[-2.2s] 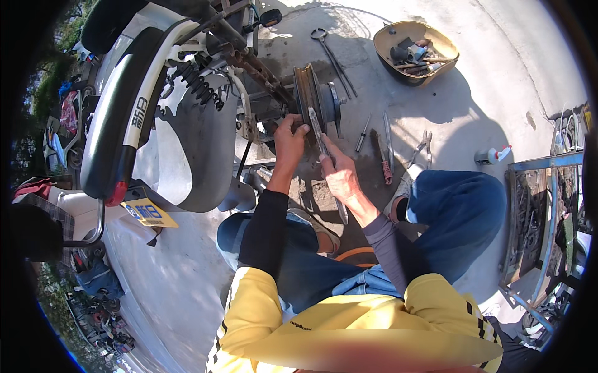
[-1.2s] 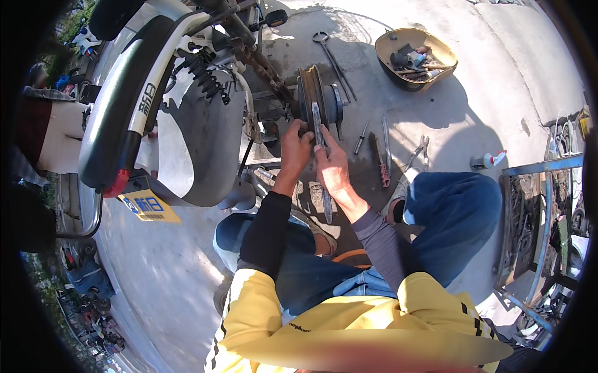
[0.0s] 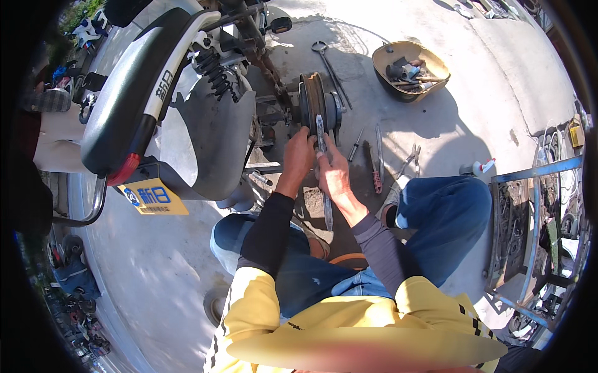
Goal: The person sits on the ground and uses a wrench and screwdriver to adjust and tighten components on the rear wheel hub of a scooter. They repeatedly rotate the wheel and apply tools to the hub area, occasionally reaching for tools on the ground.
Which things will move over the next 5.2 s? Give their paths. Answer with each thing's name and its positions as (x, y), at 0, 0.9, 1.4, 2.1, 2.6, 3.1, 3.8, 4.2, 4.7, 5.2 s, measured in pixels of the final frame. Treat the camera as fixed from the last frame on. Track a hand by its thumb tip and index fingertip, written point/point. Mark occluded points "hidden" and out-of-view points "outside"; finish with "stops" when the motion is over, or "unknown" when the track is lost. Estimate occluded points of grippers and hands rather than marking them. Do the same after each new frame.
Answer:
flat steel tire lever: (324, 166) (330, 163) (326, 156) (325, 155) (323, 141) (329, 164) (326, 150) (327, 139) (325, 160) (327, 147)
left hand: (314, 131)/(308, 132) (314, 141)/(309, 138) (309, 139)/(308, 134) (309, 143)/(307, 140) (314, 146)/(308, 144) stops
right hand: (321, 145)/(325, 126) (324, 144)/(327, 126) (322, 145)/(323, 127) (320, 136)/(322, 120) (320, 123)/(321, 109) (322, 141)/(323, 126) (318, 133)/(321, 119) (320, 121)/(321, 107) (320, 138)/(321, 124) (320, 132)/(321, 119)

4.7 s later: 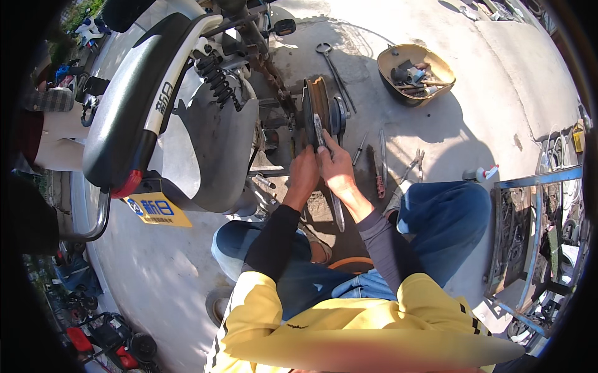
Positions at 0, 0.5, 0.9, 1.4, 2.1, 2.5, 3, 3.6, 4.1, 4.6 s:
flat steel tire lever: (327, 168) (329, 155) (328, 170) (338, 122) (330, 154) (330, 179) (328, 148) (327, 167) (328, 161) (326, 155)
left hand: (319, 153)/(313, 152) (318, 154)/(311, 152) (317, 153)/(311, 153) (328, 143)/(322, 140) (319, 148)/(314, 147) (318, 148)/(313, 146) (317, 151)/(312, 150) (318, 156)/(312, 154) stops
right hand: (322, 147)/(324, 132) (322, 140)/(324, 126) (322, 152)/(323, 137) (331, 120)/(331, 108) (323, 130)/(325, 116) (324, 153)/(327, 135) (321, 133)/(324, 119) (320, 146)/(323, 130) (320, 141)/(323, 124) (319, 130)/(322, 115)

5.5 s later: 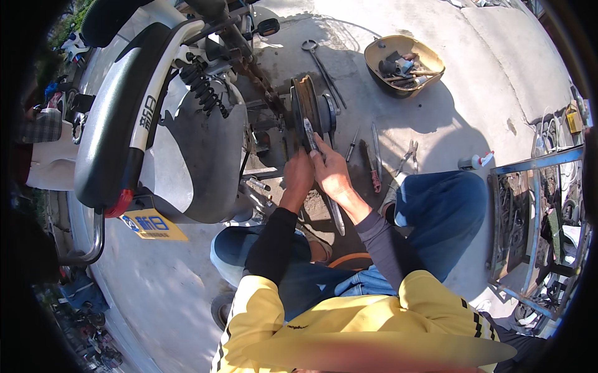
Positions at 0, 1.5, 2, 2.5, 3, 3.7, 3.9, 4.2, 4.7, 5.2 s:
flat steel tire lever: (321, 171) (320, 171) (322, 152) (321, 166) (319, 166) (347, 224) stops
red-handled wire brush: (370, 166) (370, 166) (370, 166) (370, 166) (370, 166) (370, 166) (369, 168) (366, 167) (315, 100) (310, 109)
left hand: (312, 155)/(306, 155) (313, 158)/(310, 156) (313, 153)/(308, 152) (313, 154)/(309, 154) (314, 156)/(310, 154) (310, 146)/(302, 143) (305, 142)/(299, 133) (306, 137)/(302, 130) (307, 141)/(306, 140) (307, 132)/(306, 129)
right hand: (315, 147)/(316, 131) (320, 145)/(327, 124) (319, 129)/(323, 114) (318, 142)/(324, 123) (317, 145)/(323, 127) (361, 192)/(369, 184) (370, 186)/(378, 179) (368, 179)/(374, 174) (323, 120)/(323, 93) (325, 135)/(326, 104)

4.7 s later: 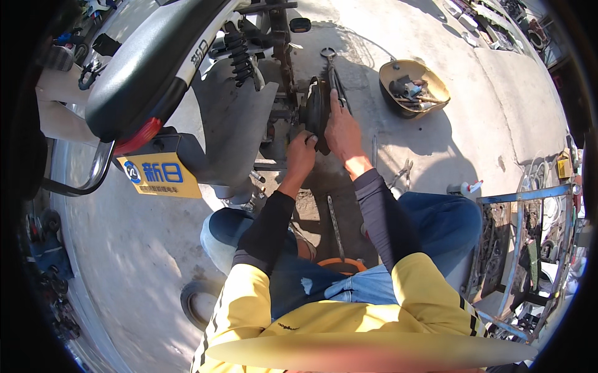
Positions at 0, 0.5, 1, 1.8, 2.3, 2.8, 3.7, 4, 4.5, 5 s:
red-handled wire brush: (335, 98) (327, 106) (322, 133) (323, 121) (328, 137) (328, 104) (330, 94) (328, 115) (368, 175) (345, 209)
left hand: (312, 139)/(311, 138) (314, 130)/(313, 128) (315, 135)/(314, 130) (316, 130)/(315, 127) (316, 141)/(312, 136) (314, 152)/(311, 146) (318, 142)/(312, 140) (315, 149)/(309, 146) (314, 190)/(307, 180) (320, 219)/(316, 209)
right hand: (333, 122)/(337, 96) (331, 136)/(338, 106) (332, 163)/(337, 129) (331, 151)/(338, 120) (339, 156)/(341, 126) (333, 133)/(336, 100) (329, 126)/(333, 94) (324, 145)/(333, 112) (345, 171)/(355, 159) (321, 200)/(328, 188)

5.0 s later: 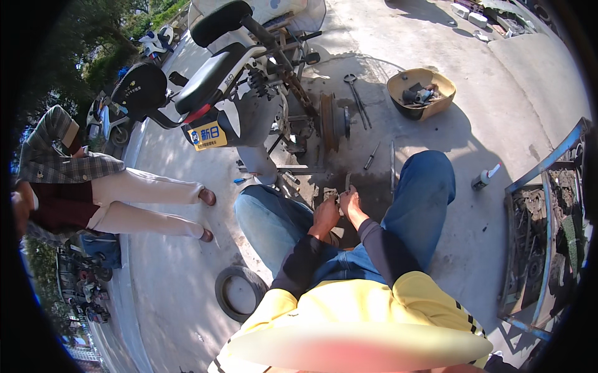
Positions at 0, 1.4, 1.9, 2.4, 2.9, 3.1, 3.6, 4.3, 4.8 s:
red-handled wire brush: (348, 186) (348, 188) (359, 187) (356, 197) (359, 199) (358, 204) (362, 203) (364, 200) (352, 146)
left hand: (337, 205)/(336, 198) (345, 205)/(341, 202) (350, 207)/(348, 203) (349, 214)/(347, 209) (349, 213)/(347, 209) (350, 215)/(348, 211) (355, 216)/(353, 209) (354, 209)/(352, 205) (327, 140)/(321, 134)
right hand: (343, 193)/(351, 186) (338, 190)/(339, 189) (344, 193)/(343, 195) (348, 203)/(352, 202) (352, 205)/(355, 200) (352, 207)/(355, 204) (356, 206)/(360, 204) (357, 204)/(362, 202) (346, 157)/(352, 138)

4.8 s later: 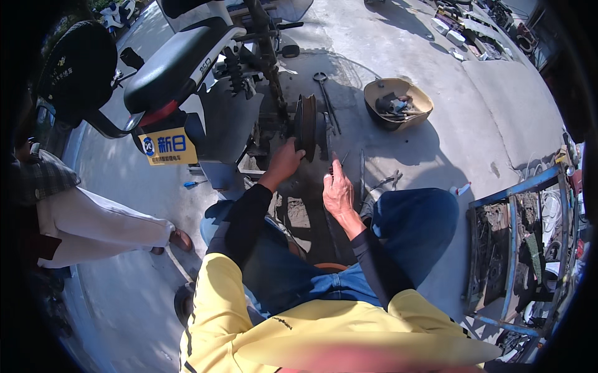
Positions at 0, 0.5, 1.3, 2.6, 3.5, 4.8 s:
red-handled wire brush: (335, 161) (313, 113) (313, 106) (315, 106) (318, 132) (320, 109)
left hand: (302, 150)/(295, 142) (306, 152)/(301, 148) (302, 157)/(300, 154) (306, 142)/(301, 143) (304, 156)/(301, 155) (308, 155)/(304, 153)
right hand: (328, 174)/(335, 153) (314, 142)/(320, 115) (316, 136)/(317, 109) (312, 138)/(318, 108) (321, 158)/(320, 132) (318, 140)/(322, 113)

